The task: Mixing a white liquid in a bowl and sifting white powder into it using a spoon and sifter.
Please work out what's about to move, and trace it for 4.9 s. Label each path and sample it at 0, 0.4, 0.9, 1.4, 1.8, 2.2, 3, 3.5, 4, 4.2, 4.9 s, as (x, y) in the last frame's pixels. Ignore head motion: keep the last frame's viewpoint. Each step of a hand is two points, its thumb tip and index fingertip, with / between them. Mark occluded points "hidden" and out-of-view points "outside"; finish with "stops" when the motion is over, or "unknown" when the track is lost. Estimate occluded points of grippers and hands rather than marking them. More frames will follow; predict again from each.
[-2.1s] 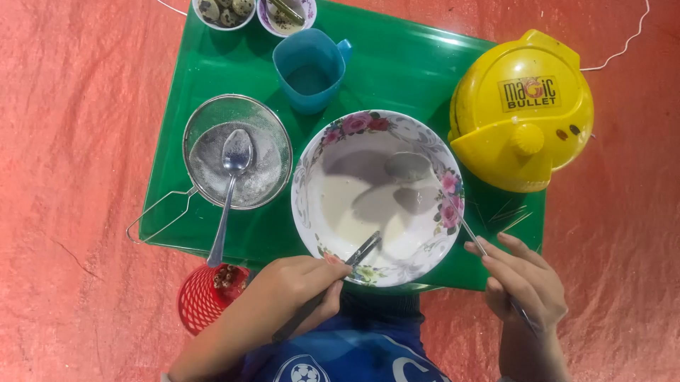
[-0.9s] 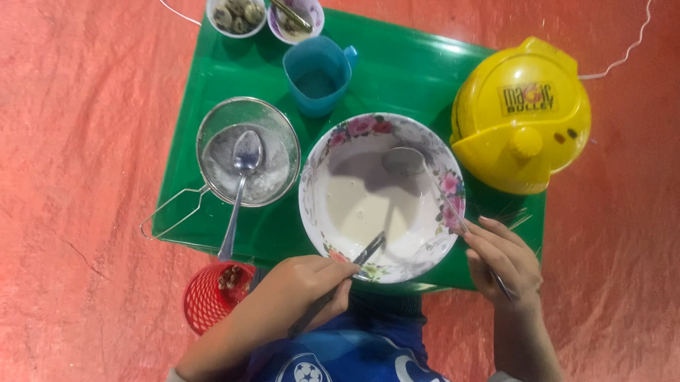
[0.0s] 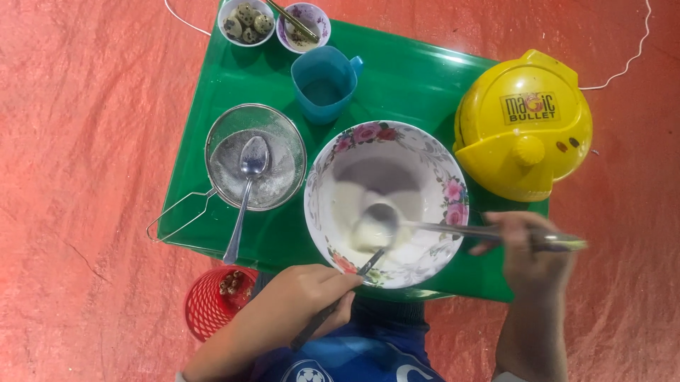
metal ladle: (465, 230) (464, 231) (470, 235) (473, 230) (395, 254) (428, 228) (428, 215) (453, 228) (483, 225) (446, 208) (500, 234)
pair of black chopsticks: (342, 295) (350, 290) (342, 292) (347, 296) (350, 297) (354, 295) (342, 285) (338, 293) (334, 295) (339, 295) (326, 275)
left hand: (348, 294)/(359, 283) (361, 294)/(370, 276) (350, 291)/(359, 277) (356, 297)/(363, 282) (362, 295)/(368, 281) (358, 304)/(352, 303) (349, 281)/(360, 271) (346, 298)/(353, 281) (343, 292)/(349, 281) (349, 294)/(356, 282) (336, 270)/(349, 267)
right hand: (507, 220)/(492, 219) (508, 227)/(497, 223) (511, 235)/(496, 231) (512, 237)/(502, 226) (421, 311)/(419, 290) (426, 271)/(435, 256) (471, 221)/(442, 217) (512, 237)/(476, 246) (546, 229)/(508, 237) (490, 245)/(457, 232) (569, 224)/(528, 233)

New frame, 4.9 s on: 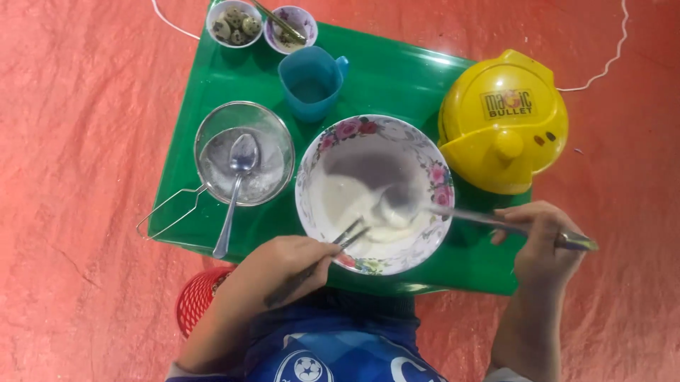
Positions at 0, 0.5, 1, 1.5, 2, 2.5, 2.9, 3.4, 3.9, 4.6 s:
metal ladle: (483, 220) (461, 199) (464, 200) (462, 201) (448, 204) (442, 207) (442, 201) (447, 206) (442, 202) (446, 213)
pair of black chopsticks: (317, 263) (324, 252) (327, 252) (348, 223) stops
speckled quail egg: hidden hidden hidden hidden hidden hidden hidden (234, 15) outside (348, 157)
left hand: (326, 257)/(338, 253) (331, 252)/(343, 242) (332, 252)/(339, 237) (308, 319)/(283, 240) (201, 53)/(192, 41) (238, 16)/(219, 4) (231, 27)/(227, 13) (227, 22)/(229, 11) outside (343, 167)/(351, 155)
right hand: (547, 207)/(510, 218) (508, 201)/(483, 203) (520, 204)/(490, 205) (504, 215)/(490, 210) (487, 243)/(478, 222) (484, 243)/(473, 226) (488, 234)/(473, 220) (488, 235)/(474, 221) (482, 236)/(465, 221) (483, 277)/(474, 241)

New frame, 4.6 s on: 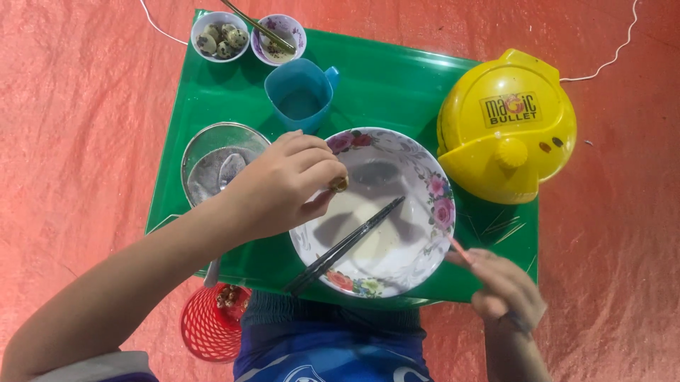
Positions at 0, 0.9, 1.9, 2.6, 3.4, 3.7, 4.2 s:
metal ladle: (446, 236) (446, 220) (445, 219) (443, 224) (433, 229) stops
speckled quail egg: (338, 183) (345, 173) hidden hidden hidden hidden (353, 175)
left hand: (334, 192)/(340, 181) (341, 183)/(356, 180) (356, 188)/(362, 184) (358, 193)/(374, 188) (362, 192)/(375, 188) (365, 190)/(373, 187) (354, 179)/(363, 178)
right hand: (486, 306)/(477, 265) (501, 214)/(473, 220) (493, 210)/(472, 223) (485, 235)/(462, 233) (460, 282)/(453, 261) (456, 288)/(452, 267) (458, 292)/(453, 270)

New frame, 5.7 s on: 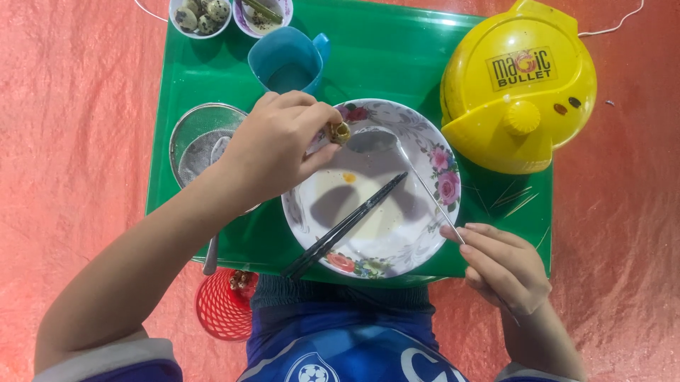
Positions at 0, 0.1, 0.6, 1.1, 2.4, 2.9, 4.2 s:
speckled quail egg: (339, 133) (340, 132) (339, 123) (323, 117) (202, 5) hidden hidden
left hand: (337, 149)/(336, 125) (338, 149)/(339, 125) (337, 139)/(346, 102) (328, 135)/(327, 108) (183, 14)/outside (190, 19)/outside (322, 293)/(294, 236)
right hand: (469, 275)/(466, 249) (470, 280)/(464, 253) (470, 278)/(463, 252) (472, 273)/(466, 250) (474, 261)/(462, 243) (475, 262)/(462, 244) (465, 282)/(460, 257)

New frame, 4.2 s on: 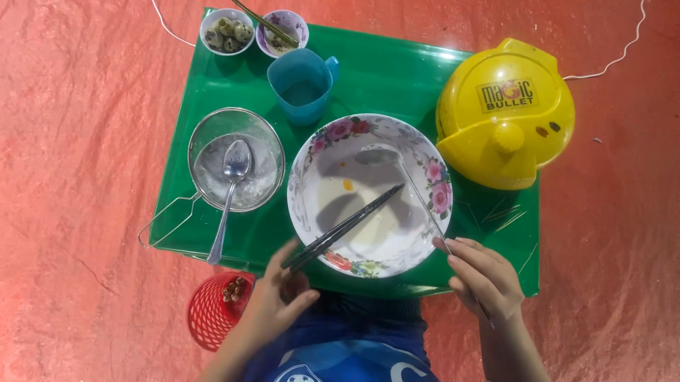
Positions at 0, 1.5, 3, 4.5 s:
metal ladle: (431, 221) (447, 226) (413, 215) (443, 215)
pair of black chopsticks: (343, 227) (339, 280) (314, 271) (315, 275)
left hand: (318, 294)/(294, 239) (319, 326)/(338, 286) (338, 263)/(330, 268) (348, 263)/(327, 266)
right hand: (454, 284)/(450, 261) (478, 290)/(468, 262) (451, 234)/(429, 227) (486, 269)/(470, 243)

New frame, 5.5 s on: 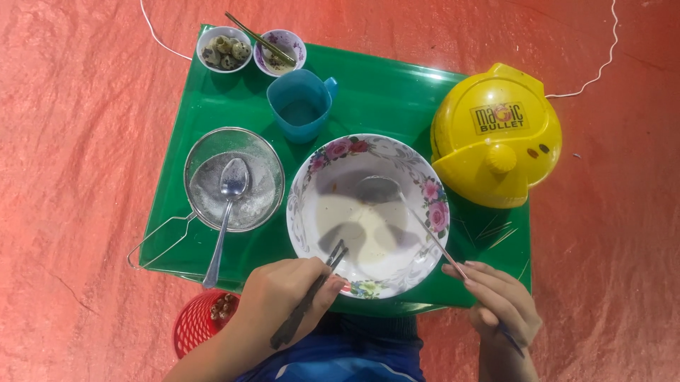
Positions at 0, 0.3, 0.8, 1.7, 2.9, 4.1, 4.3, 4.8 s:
metal ladle: (437, 243) (414, 241) (405, 247) (403, 233) (436, 231) (461, 247) (404, 235) (420, 243)
pair of black chopsticks: (309, 294) (317, 290) (320, 290) (323, 299) (325, 292) (305, 306) (320, 310) (321, 309)
left hand: (339, 280)/(327, 286) (345, 280)/(333, 286) (346, 279)/(338, 284) (349, 285)/(324, 298) (350, 291)/(325, 300) (331, 293)/(315, 304) (346, 300)/(332, 306) (348, 300)/(333, 303)
right hand: (482, 316)/(466, 283) (452, 299)/(437, 271) (464, 267)/(432, 259) (447, 263)/(430, 248) (494, 258)/(480, 279) (527, 260)/(489, 261) (440, 280)/(420, 256) (485, 263)/(454, 264)

